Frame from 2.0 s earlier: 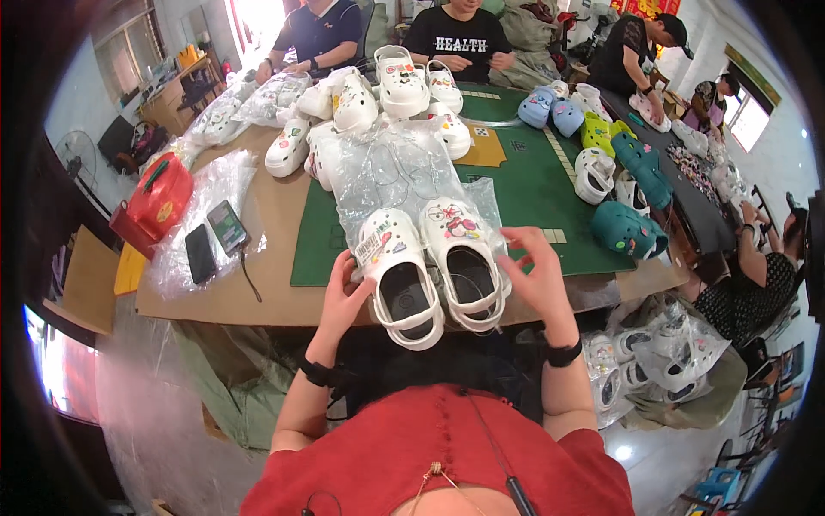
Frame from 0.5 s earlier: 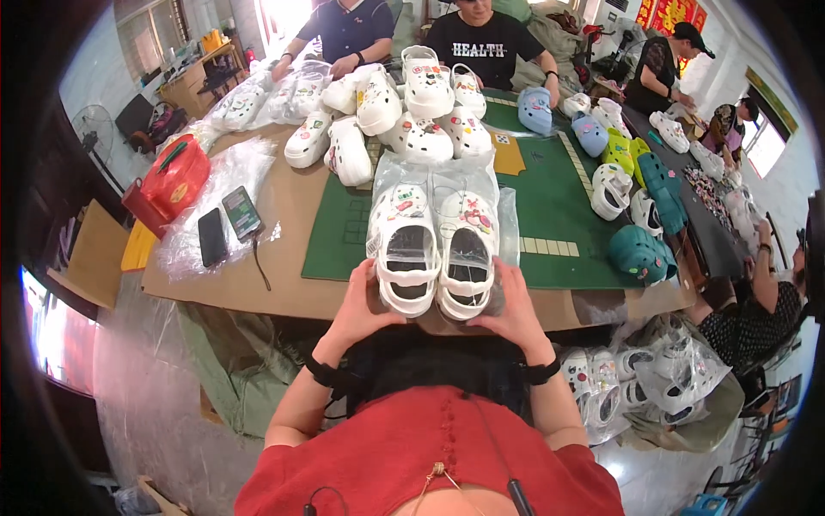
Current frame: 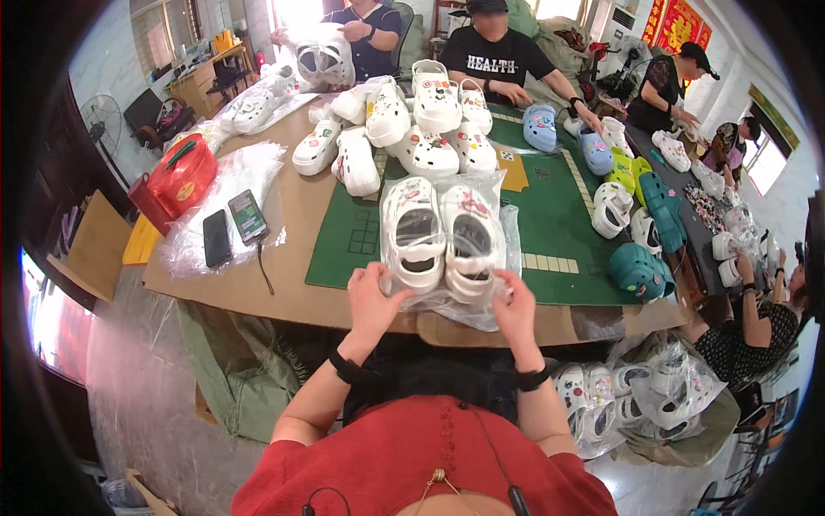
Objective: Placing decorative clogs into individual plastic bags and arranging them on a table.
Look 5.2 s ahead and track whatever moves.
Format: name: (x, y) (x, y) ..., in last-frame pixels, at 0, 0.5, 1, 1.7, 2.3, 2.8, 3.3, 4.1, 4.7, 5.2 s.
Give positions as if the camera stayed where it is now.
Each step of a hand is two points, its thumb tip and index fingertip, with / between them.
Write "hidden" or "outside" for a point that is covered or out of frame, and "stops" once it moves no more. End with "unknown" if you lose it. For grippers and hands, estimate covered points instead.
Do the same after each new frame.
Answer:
pair of white clogs with charms: (443, 239) (447, 235) (442, 236) (442, 231) (437, 229) (467, 240) (680, 287) (694, 414) stops
clear plastic bag with barcode: (443, 241) (451, 240) (444, 240) (442, 234) (440, 230) (465, 244) (677, 290) (695, 411) stops
teal clog with orange and pink charms: (661, 209) (661, 209) (661, 209) (661, 209) (661, 209) (661, 209) (661, 209) (661, 209) (661, 209) (679, 268)
left hand: (411, 294)/(384, 268) (425, 277)/(394, 237) (377, 279)/(371, 265) (406, 317)/(393, 277) (408, 321)/(407, 296) (411, 320)/(405, 284) (408, 320)/(412, 292) (408, 323)/(412, 295) (418, 327)/(419, 297) (415, 327)/(416, 297)
right hand: (495, 297)/(496, 274) (485, 293)/(503, 284) (502, 305)/(525, 281) (420, 277)/(432, 266) (400, 273)/(415, 251) (434, 268)/(461, 258) (677, 305)/(694, 322) (668, 341)/(693, 333) (641, 232)/(648, 224) (624, 309)/(652, 295)

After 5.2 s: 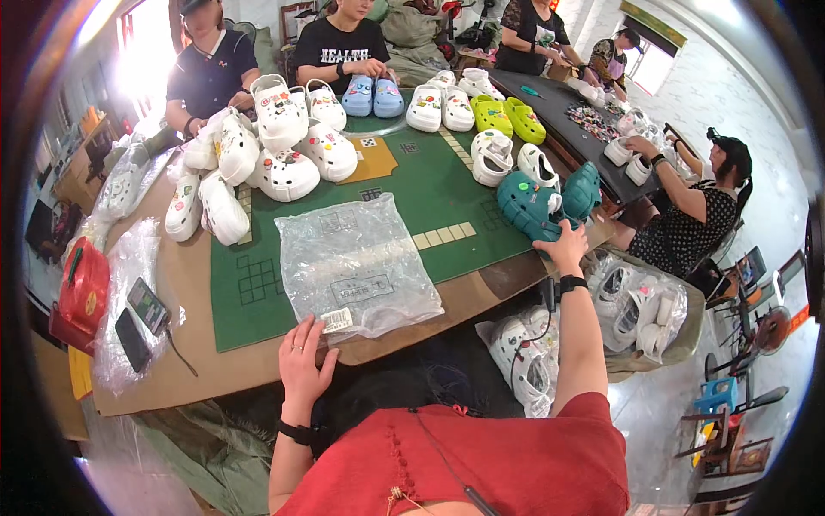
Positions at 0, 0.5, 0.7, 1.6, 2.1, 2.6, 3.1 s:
teal clog with green charm: (531, 206) (470, 171) (368, 228) (336, 266) (339, 269) (329, 273) (325, 267)
teal clog with orange and pink charms: (581, 191) (564, 210) (564, 210) (510, 225) (457, 207) (372, 227) (390, 231)
frosted plastic bag with barcode: hidden hidden (397, 204) (341, 254) (341, 254) (341, 254) (339, 262)
left hand: (333, 352)/(320, 324) (334, 349)/(325, 328) (332, 350)/(324, 335) (409, 338)/(384, 279) (393, 333)/(377, 296) (388, 339)/(375, 294) (377, 322)/(341, 275)
right hand: (538, 248)/(563, 225) (476, 222)/(514, 207) (389, 272)/(420, 240) (477, 226)/(487, 216) (461, 222)/(479, 228) (405, 253)/(404, 240) (352, 261)/(352, 256)

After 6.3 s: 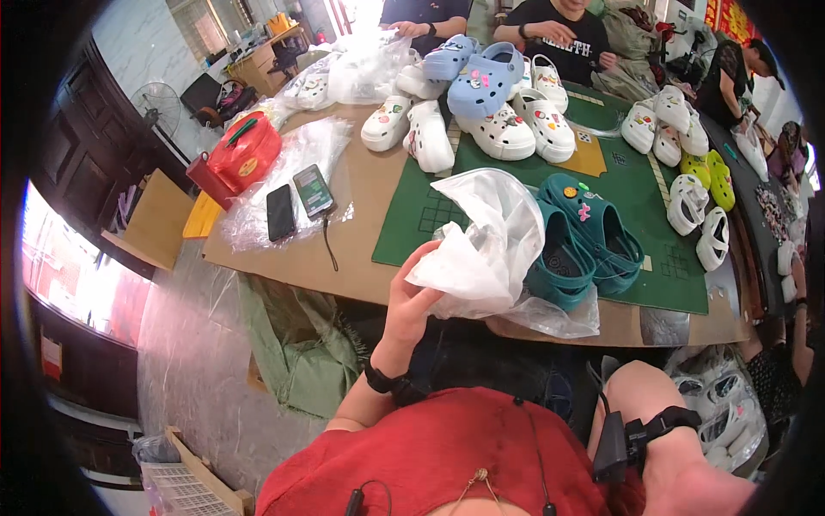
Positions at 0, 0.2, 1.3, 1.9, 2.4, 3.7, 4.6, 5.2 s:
teal clog with green charm: (557, 258) (557, 258) (557, 258) (557, 258) (557, 258) (557, 258) (557, 258) (535, 236)
teal clog with orange and pink charms: (594, 230) (594, 230) (594, 230) (594, 230) (594, 230) (594, 230) (594, 230) (579, 220)
frosted plastic bag with barcode: (480, 245) (483, 247) (415, 246) (435, 253) (523, 164) (424, 228) (428, 254) (429, 251)
left hand: (438, 287)/(431, 243) (440, 291)/(438, 245) (344, 219)/(325, 191) (348, 207)/(346, 188) (480, 330)/(468, 223) (359, 272)/(344, 218) (399, 305)/(420, 279) (405, 306)/(421, 282)

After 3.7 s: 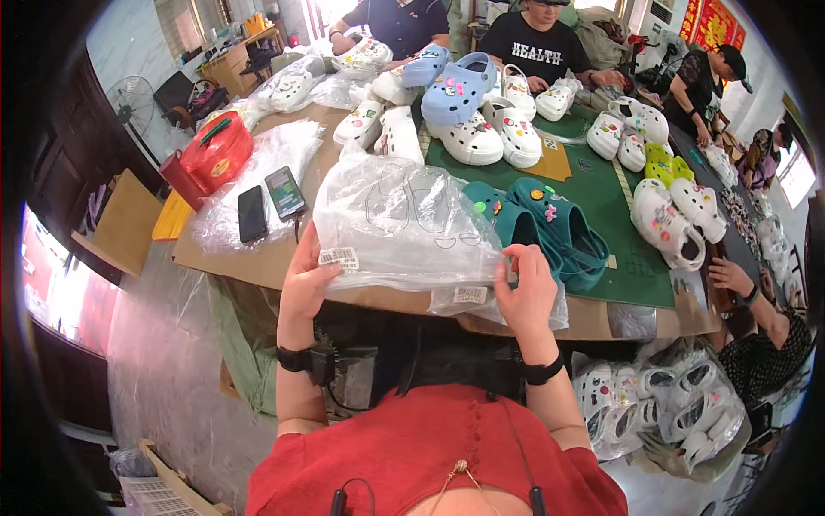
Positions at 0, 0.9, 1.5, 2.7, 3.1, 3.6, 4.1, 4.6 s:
teal clog with green charm: (498, 222) (498, 222) (511, 236) (519, 278) (602, 296) (614, 295) (544, 332) (521, 309)
teal clog with orange and pink charms: (558, 230) (558, 230) (552, 221) (567, 264) (646, 297) (660, 306) (587, 295) (561, 281)
frosted plastic bag with barcode: (402, 226) (404, 253) (405, 250) (525, 156) (488, 218) (496, 229) (496, 208) (494, 202)
left hand: (337, 269)/(323, 215) (375, 303)/(396, 277) (380, 304)/(397, 280) (476, 151)/(509, 128) (487, 246)/(504, 227) (481, 294)/(489, 270) (471, 260)/(481, 228) (459, 271)/(476, 234)
right hand: (499, 268)/(508, 252) (549, 249)/(580, 233) (534, 233)/(555, 229) (540, 281)/(555, 280) (623, 319)/(641, 334) (629, 339)/(637, 318) (578, 347)/(572, 322) (554, 313)/(575, 313)

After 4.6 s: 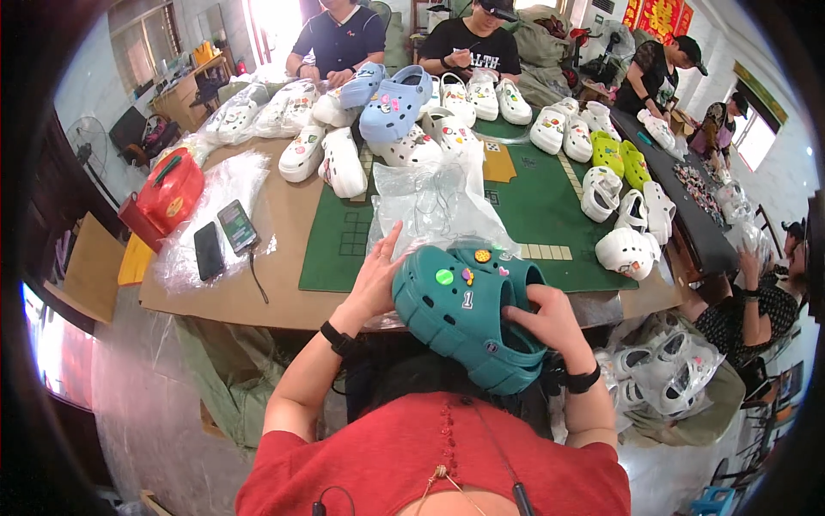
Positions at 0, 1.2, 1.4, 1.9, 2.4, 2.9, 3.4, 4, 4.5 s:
teal clog with green charm: (464, 316) (457, 315) (456, 313) (463, 276) (404, 268) (413, 268) (415, 251) (417, 234) (416, 231)
teal clog with orange and pink charms: (509, 281) (517, 296) (516, 292) (523, 270) (470, 280) (473, 278) (468, 286) (476, 255) (475, 233)
frosted plastic bag with barcode: (436, 213) (431, 208) (435, 205) (436, 224) (416, 199) (429, 201) (445, 220) (448, 241) (442, 239)
left hand: (411, 284)/(422, 247) (397, 271)/(394, 262) (403, 267)/(399, 262) (461, 314)/(470, 304) (373, 277)/(369, 260) (432, 342)/(383, 268) (425, 308)/(372, 246) (406, 291)/(389, 268) (383, 312)/(360, 262)
right hand: (509, 312)/(531, 309) (501, 317)/(519, 315) (495, 321)/(512, 317) (503, 293)/(520, 292) (509, 285)/(516, 265) (499, 260)/(502, 251) (503, 290)/(505, 263) (496, 307)/(516, 278) (477, 313)/(487, 283)

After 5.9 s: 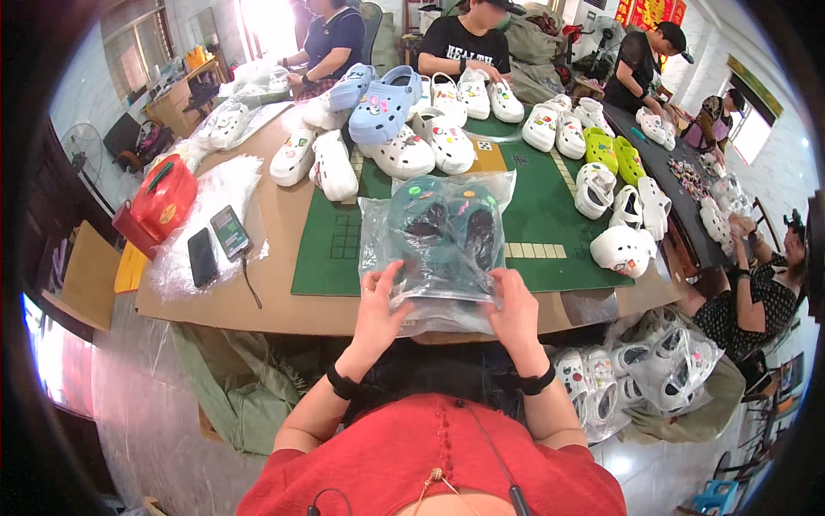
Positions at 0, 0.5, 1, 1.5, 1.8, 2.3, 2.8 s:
frosted plastic bag with barcode: (447, 236) (453, 249) (451, 256) (453, 254) (452, 252) (456, 245) (446, 250)
left hand: (412, 308)/(397, 260) (378, 318)/(369, 276) (369, 322)/(373, 304) (529, 330)/(542, 309) (536, 320)/(538, 313) (382, 309)/(374, 304) (349, 259)/(357, 251)
right hand: (481, 302)/(495, 273) (528, 310)/(540, 290) (544, 304)/(545, 294) (552, 307)/(558, 293) (550, 307)/(556, 294) (572, 292)/(580, 289) (561, 284)/(572, 285)

